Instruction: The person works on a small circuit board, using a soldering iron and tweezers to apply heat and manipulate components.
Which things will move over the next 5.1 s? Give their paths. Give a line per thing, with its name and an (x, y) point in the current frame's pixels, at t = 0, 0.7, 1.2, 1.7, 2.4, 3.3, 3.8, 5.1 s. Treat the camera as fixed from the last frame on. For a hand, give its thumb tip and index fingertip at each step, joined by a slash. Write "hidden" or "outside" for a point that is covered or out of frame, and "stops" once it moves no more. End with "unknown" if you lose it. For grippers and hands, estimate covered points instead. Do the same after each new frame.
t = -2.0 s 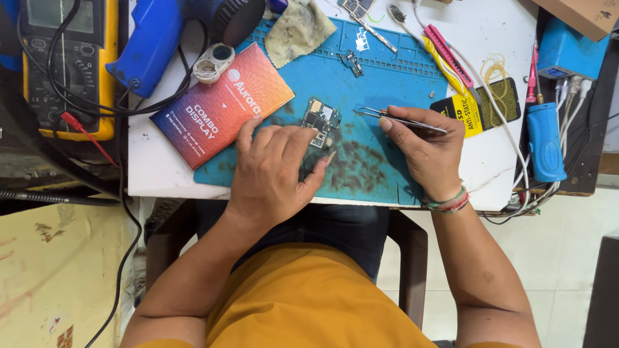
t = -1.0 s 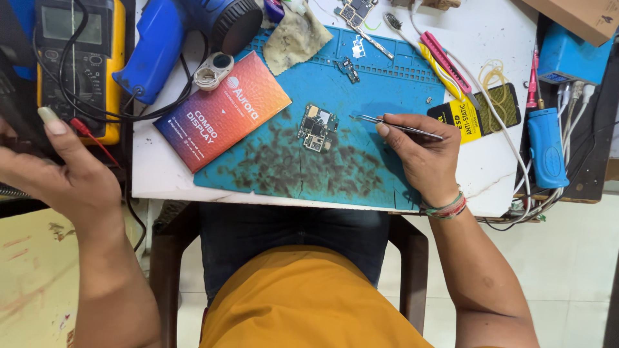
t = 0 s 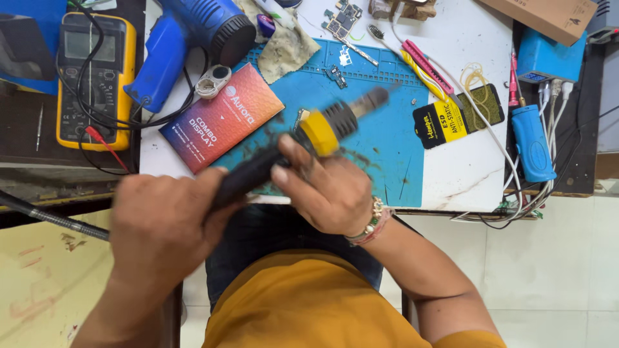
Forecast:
black and yellow hot air gun: (280, 155) (259, 154) (247, 88) (237, 79) (234, 74) (227, 71) (219, 65) (222, 68)
curved metal tweezers: (308, 170) (350, 175) (403, 153) (387, 131) (374, 132) (375, 130) (352, 152) (348, 153)
left hand: (240, 196)/(214, 169) (249, 179)/(241, 149) (272, 55)/(258, 69) (244, 39)/(241, 58) (246, 44)/(243, 62) (240, 42)/(240, 64) (229, 39)/(231, 62) (246, 47)/(243, 73)
right hand: (296, 176)/(281, 169) (325, 178)/(321, 157) (385, 144)/(387, 131) (370, 133)/(375, 121) (359, 133)/(363, 122) (361, 133)/(365, 123) (339, 152)/(343, 143) (335, 150)/(338, 142)

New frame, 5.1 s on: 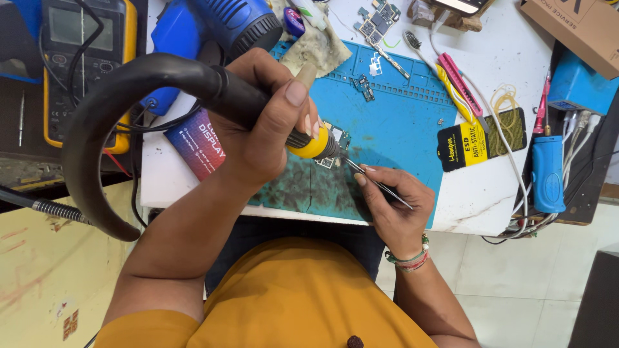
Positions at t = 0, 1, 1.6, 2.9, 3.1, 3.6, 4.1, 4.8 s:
left hand: (298, 84)/(287, 109) (303, 90)/(292, 114) (305, 91)/(294, 115) (308, 98)/(297, 121) stops
right hand: (363, 177)/(368, 170) (363, 178)/(368, 171) (363, 178)/(368, 171) (376, 174)/(379, 163) (368, 176)/(370, 168) stops

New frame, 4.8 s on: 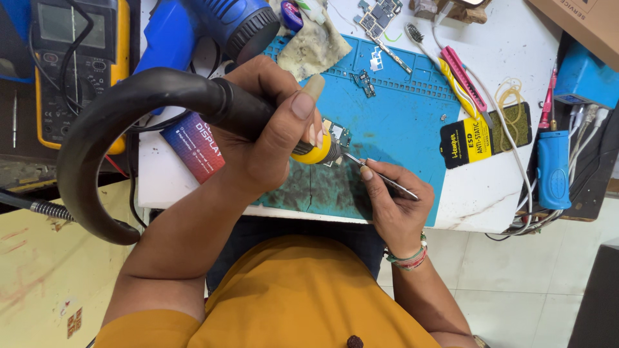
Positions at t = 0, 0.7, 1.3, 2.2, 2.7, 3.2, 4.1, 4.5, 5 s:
black and yellow hot air gun: (269, 120) (273, 125) (268, 123) (255, 124) (257, 125) (269, 125) (260, 125) (249, 122) (237, 126)
left hand: (305, 96)/(292, 121) (310, 104)/(298, 126) (305, 100)/(291, 122) (284, 94)/(277, 116) (287, 96)/(281, 119) (305, 102)/(293, 123) (294, 98)/(285, 119) (276, 89)/(269, 109) (231, 96)/(238, 111)

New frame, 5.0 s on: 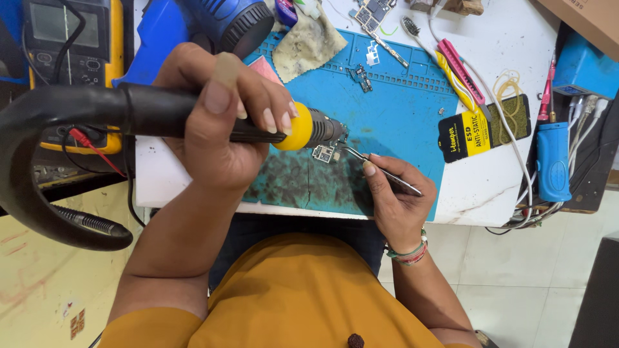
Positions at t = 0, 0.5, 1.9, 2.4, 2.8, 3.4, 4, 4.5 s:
black and yellow hot air gun: (228, 120) (223, 122) (221, 121) (222, 122) (225, 124) (230, 123) (243, 117) (255, 116)
left hand: (220, 89)/(230, 105) (194, 99)/(219, 107) (181, 104)/(220, 107) (181, 103)/(221, 108) (184, 106)/(221, 111) (202, 100)/(227, 112) (263, 89)/(265, 104) (282, 88)/(281, 108)

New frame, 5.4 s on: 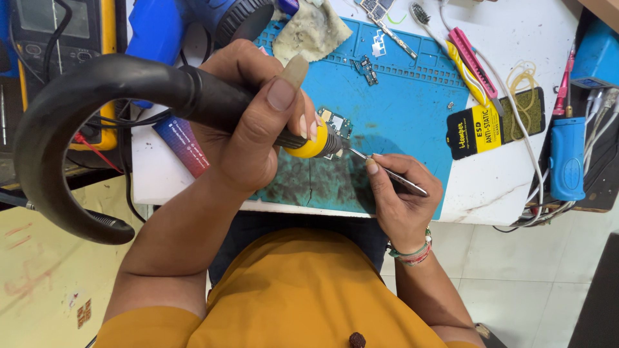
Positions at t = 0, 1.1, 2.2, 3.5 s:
black and yellow hot air gun: (251, 114) (250, 117) (260, 118) (265, 122)
left hand: (280, 85)/(279, 107) (284, 91)/(280, 113) (301, 95)/(291, 117) (310, 99)/(297, 122)

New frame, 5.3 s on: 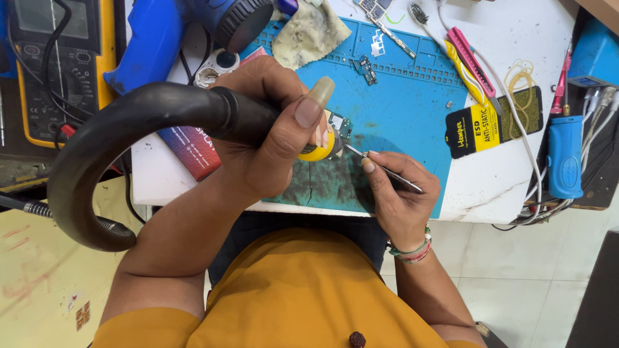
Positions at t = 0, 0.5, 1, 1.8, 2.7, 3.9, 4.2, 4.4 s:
black and yellow hot air gun: (271, 123) (269, 122) (271, 122) (270, 122) (265, 123) outside outside outside
left hand: (315, 103)/(302, 122) (315, 101)/(299, 124) (315, 102)/(300, 125) (315, 99)/(300, 123) (311, 99)/(297, 122) outside outside outside
right hand: (367, 163)/(372, 154) (368, 163)/(373, 154) (368, 163)/(372, 155) (367, 163)/(372, 154) (369, 164)/(374, 155) (379, 168)/(384, 158) stops

